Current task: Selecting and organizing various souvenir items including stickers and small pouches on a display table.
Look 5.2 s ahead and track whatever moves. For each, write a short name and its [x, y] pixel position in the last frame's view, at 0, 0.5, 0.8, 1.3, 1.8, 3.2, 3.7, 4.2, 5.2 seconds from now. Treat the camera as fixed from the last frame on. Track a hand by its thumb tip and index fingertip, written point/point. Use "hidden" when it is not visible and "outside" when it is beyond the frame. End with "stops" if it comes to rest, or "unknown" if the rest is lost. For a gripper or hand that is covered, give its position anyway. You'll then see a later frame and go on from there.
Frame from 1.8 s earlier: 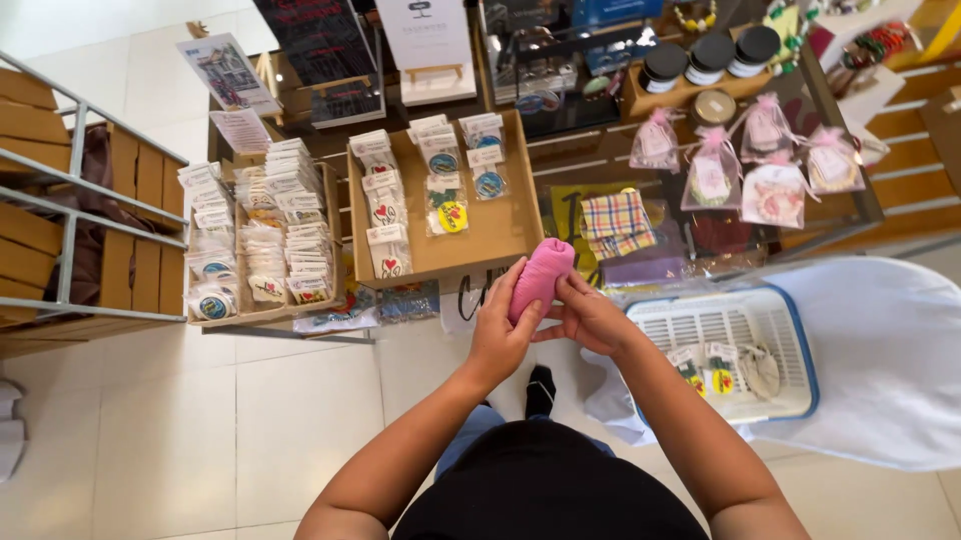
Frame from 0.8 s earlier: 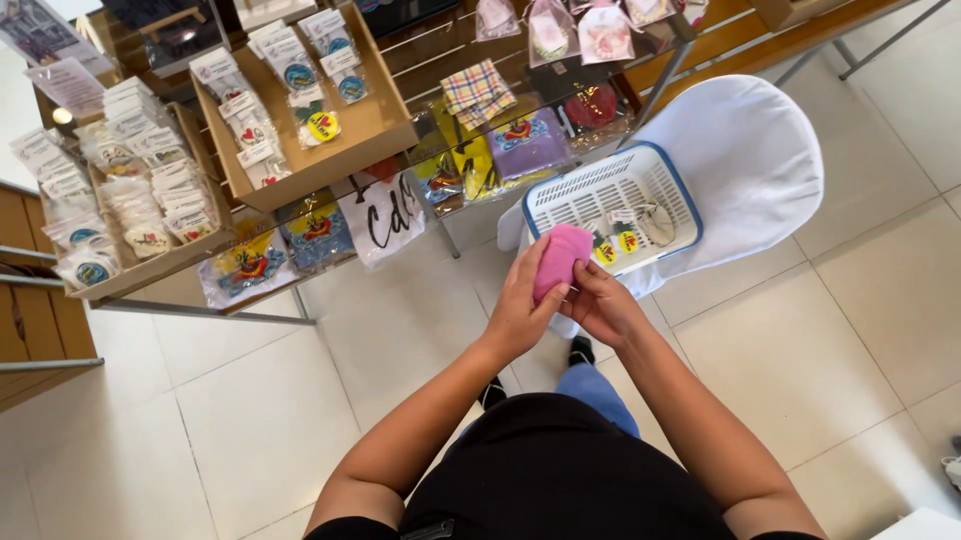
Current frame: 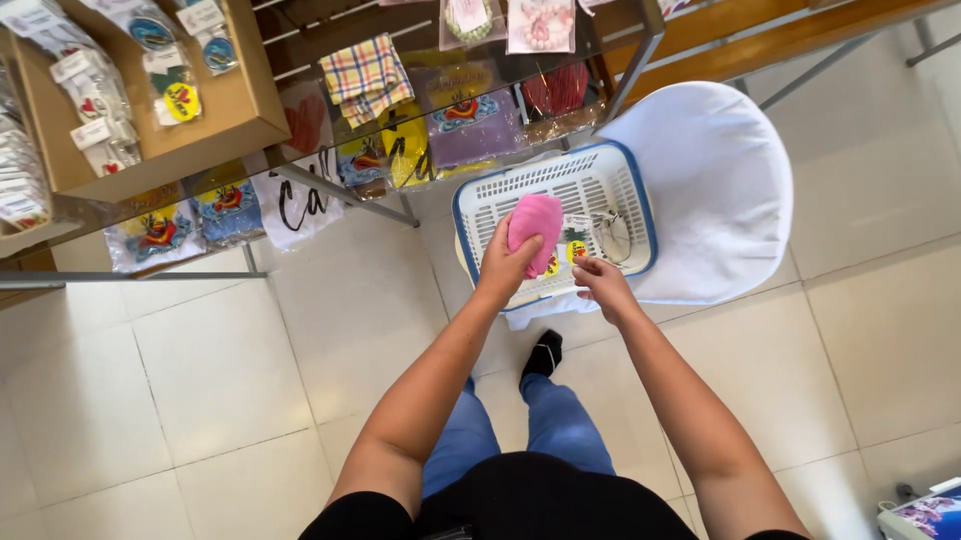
pink folded cloth: [535, 229] [490, 235] [477, 236] [472, 249] [468, 252] [351, 260] [208, 298] [305, 332] [220, 339]
packaged yellow pineapple souvenir: [550, 261] [550, 261] [537, 264] [542, 249] [536, 244] [444, 229] [401, 278] [400, 257] [353, 214]
left hand: [549, 241]/[525, 209] [496, 245]/[481, 221] [481, 249]/[469, 224] [475, 259]/[464, 235] [470, 266]/[461, 239] [352, 272]/[335, 239] [232, 321]/[181, 282] [295, 351]/[302, 329] [212, 352]/[226, 339]
right hand: [570, 268]/[575, 259] [531, 244]/[541, 236] [524, 246]/[536, 238] [531, 258]/[541, 245] [520, 248]/[540, 227] [439, 235]/[431, 226] [371, 300]/[360, 295] [366, 308]/[360, 259] [312, 271]/[300, 260]

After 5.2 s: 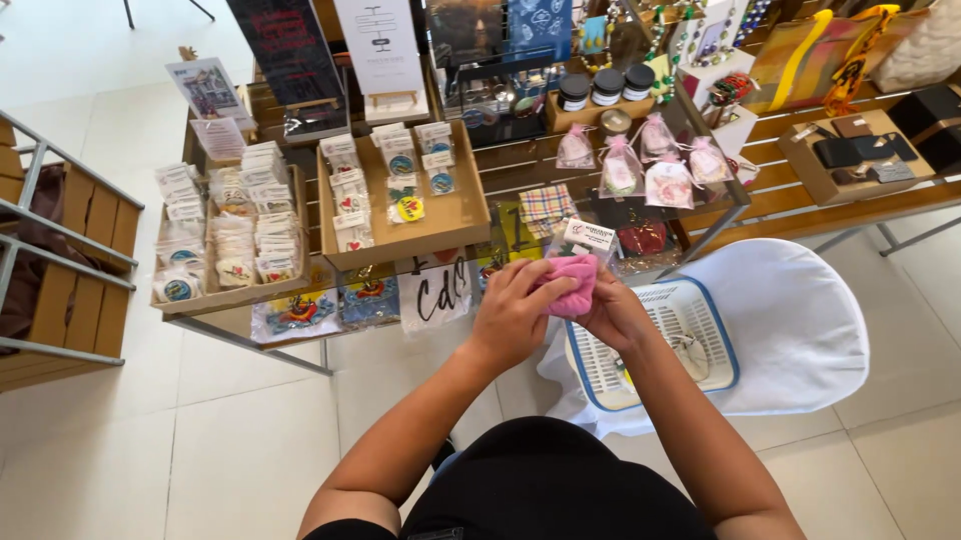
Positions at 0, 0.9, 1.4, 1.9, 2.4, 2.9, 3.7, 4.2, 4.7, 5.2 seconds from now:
pink folded cloth: [571, 285] [357, 265] [343, 254] [397, 187] [415, 167] [409, 176] [333, 143] [328, 143] [355, 166] [402, 205]
packaged yellow pineapple souvenir: [583, 251] [303, 246] [317, 235] [360, 148] [408, 87] [392, 100] [371, 116] [385, 156] [382, 135] [382, 135]
left hand: [555, 299]/[578, 284] [362, 283]/[351, 245] [343, 262]/[333, 236] [384, 210]/[402, 185] [420, 178]/[407, 149] [412, 179]/[403, 152] [333, 147]/[326, 128] [327, 146]/[323, 126] [353, 173]/[358, 152] [384, 206]/[407, 202]
right hand: [584, 273]/[574, 264] [399, 269]/[405, 250] [406, 263]/[416, 257] [430, 213]/[427, 198] [451, 156]/[449, 144] [428, 173]/[435, 159] [428, 174]/[438, 158] [439, 204]/[455, 182] [438, 172]/[437, 163] [424, 151]/[424, 145]

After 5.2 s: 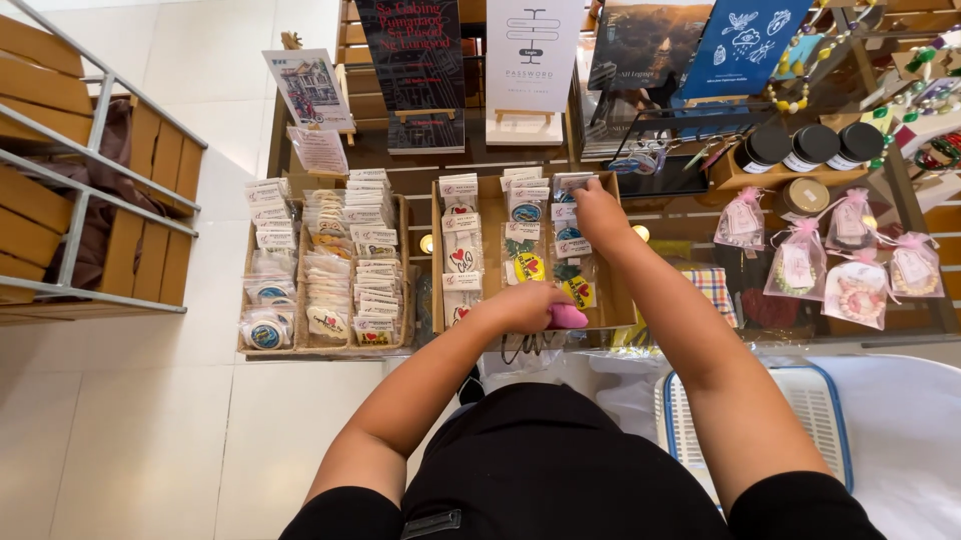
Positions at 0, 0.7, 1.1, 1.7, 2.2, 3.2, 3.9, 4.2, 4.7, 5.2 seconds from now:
pink folded cloth: [566, 315] [585, 301] [596, 284] [591, 289] [592, 288] [595, 269] [532, 252] [546, 254] [548, 250] [563, 226]
packaged round blue souvenir: [568, 228] [568, 220] [569, 209] [561, 204] [563, 211] [569, 197] [562, 186] stops
left hand: [546, 314]/[571, 308] [568, 301]/[583, 286] [577, 287]/[587, 274] [575, 282]/[578, 280] [577, 281]/[576, 281] [582, 262]/[587, 254] [520, 254]/[518, 244] [542, 256]/[550, 248] [537, 255]/[545, 247] [550, 234]/[557, 214]
right hand: [578, 210]/[578, 199] [579, 202]/[581, 196] [580, 193]/[579, 190] [570, 206]/[570, 172] [571, 210]/[577, 187] [582, 190]/[576, 175] [578, 179]/[577, 165] [584, 174]/[575, 162] [579, 175]/[579, 163] [589, 171]/[585, 152]

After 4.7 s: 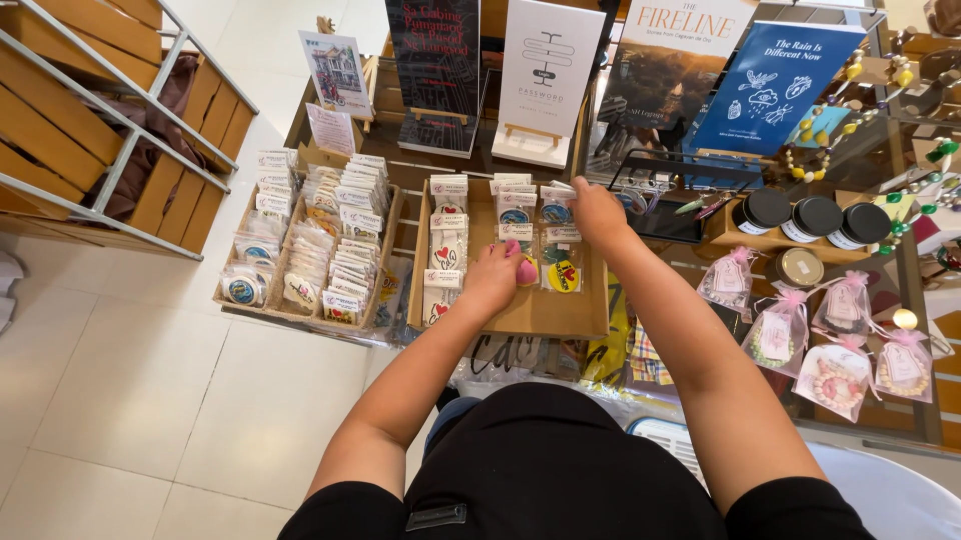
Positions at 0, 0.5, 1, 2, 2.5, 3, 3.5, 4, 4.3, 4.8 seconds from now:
pink folded cloth: [522, 267] [538, 246] [544, 245] [544, 276] [514, 362] outside outside outside outside outside
packaged round blue souvenir: [557, 210] [559, 208] [560, 205] [582, 207] stops
left hand: [510, 268]/[522, 263] [524, 250]/[536, 232] [526, 251]/[539, 230] [535, 281]/[547, 233] [510, 382]/[502, 326] outside/[561, 530] outside outside outside outside
right hand: [572, 202]/[576, 190] [581, 199]/[582, 180] [588, 199]/[593, 176] [617, 249]/[617, 221] [564, 407]/[568, 383] outside/[565, 530] outside outside outside outside

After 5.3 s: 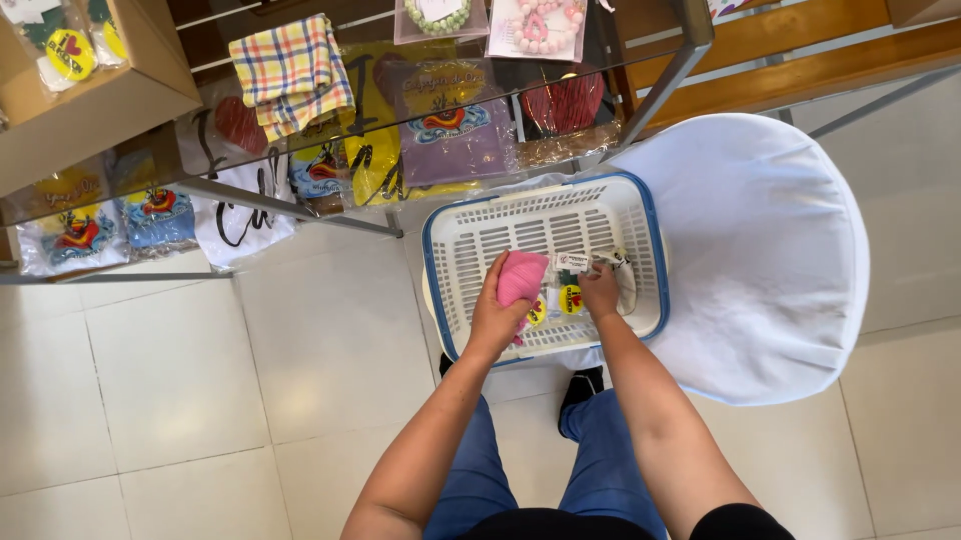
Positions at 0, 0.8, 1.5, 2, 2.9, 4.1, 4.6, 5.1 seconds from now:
pink folded cloth: [521, 280] [435, 336] [227, 457] outside outside outside outside outside
packaged yellow pineapple souvenir: [571, 288] [564, 281] [429, 352] [384, 365] [178, 416] [105, 194] [132, 101] [185, 117]
left hand: [532, 304]/[509, 251] [450, 345]/[428, 295] [236, 488]/[221, 425] outside outside outside outside outside
right hand: [575, 274]/[590, 267] [568, 272]/[575, 272] [382, 410]/[386, 410] [345, 470]/[332, 468] [46, 495]/[37, 486] outside [10, 99]/outside [76, 111]/[82, 54]

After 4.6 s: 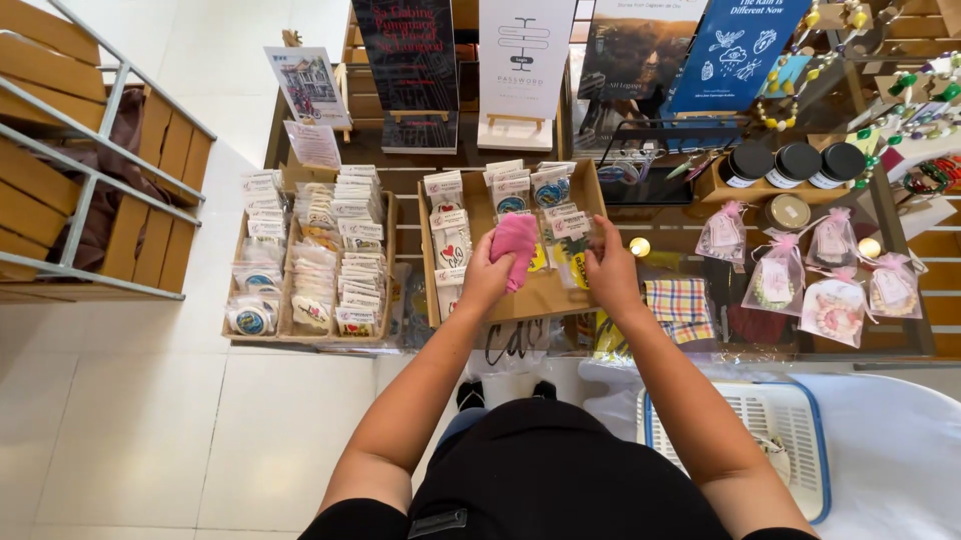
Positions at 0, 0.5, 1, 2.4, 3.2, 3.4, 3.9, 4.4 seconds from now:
pink folded cloth: [514, 245] [504, 235] [501, 245] [740, 498] outside outside [820, 525] [746, 476]
left hand: [518, 258]/[508, 230] [507, 250]/[505, 218] [497, 261]/[497, 227] outside/[735, 499] outside outside [834, 539]/[812, 522] [760, 491]/[735, 471]
right hand: [589, 255]/[598, 218] [575, 258]/[588, 229] [581, 262]/[578, 244] [734, 510]/[730, 477] outside outside outside/[897, 528] [736, 476]/[739, 464]

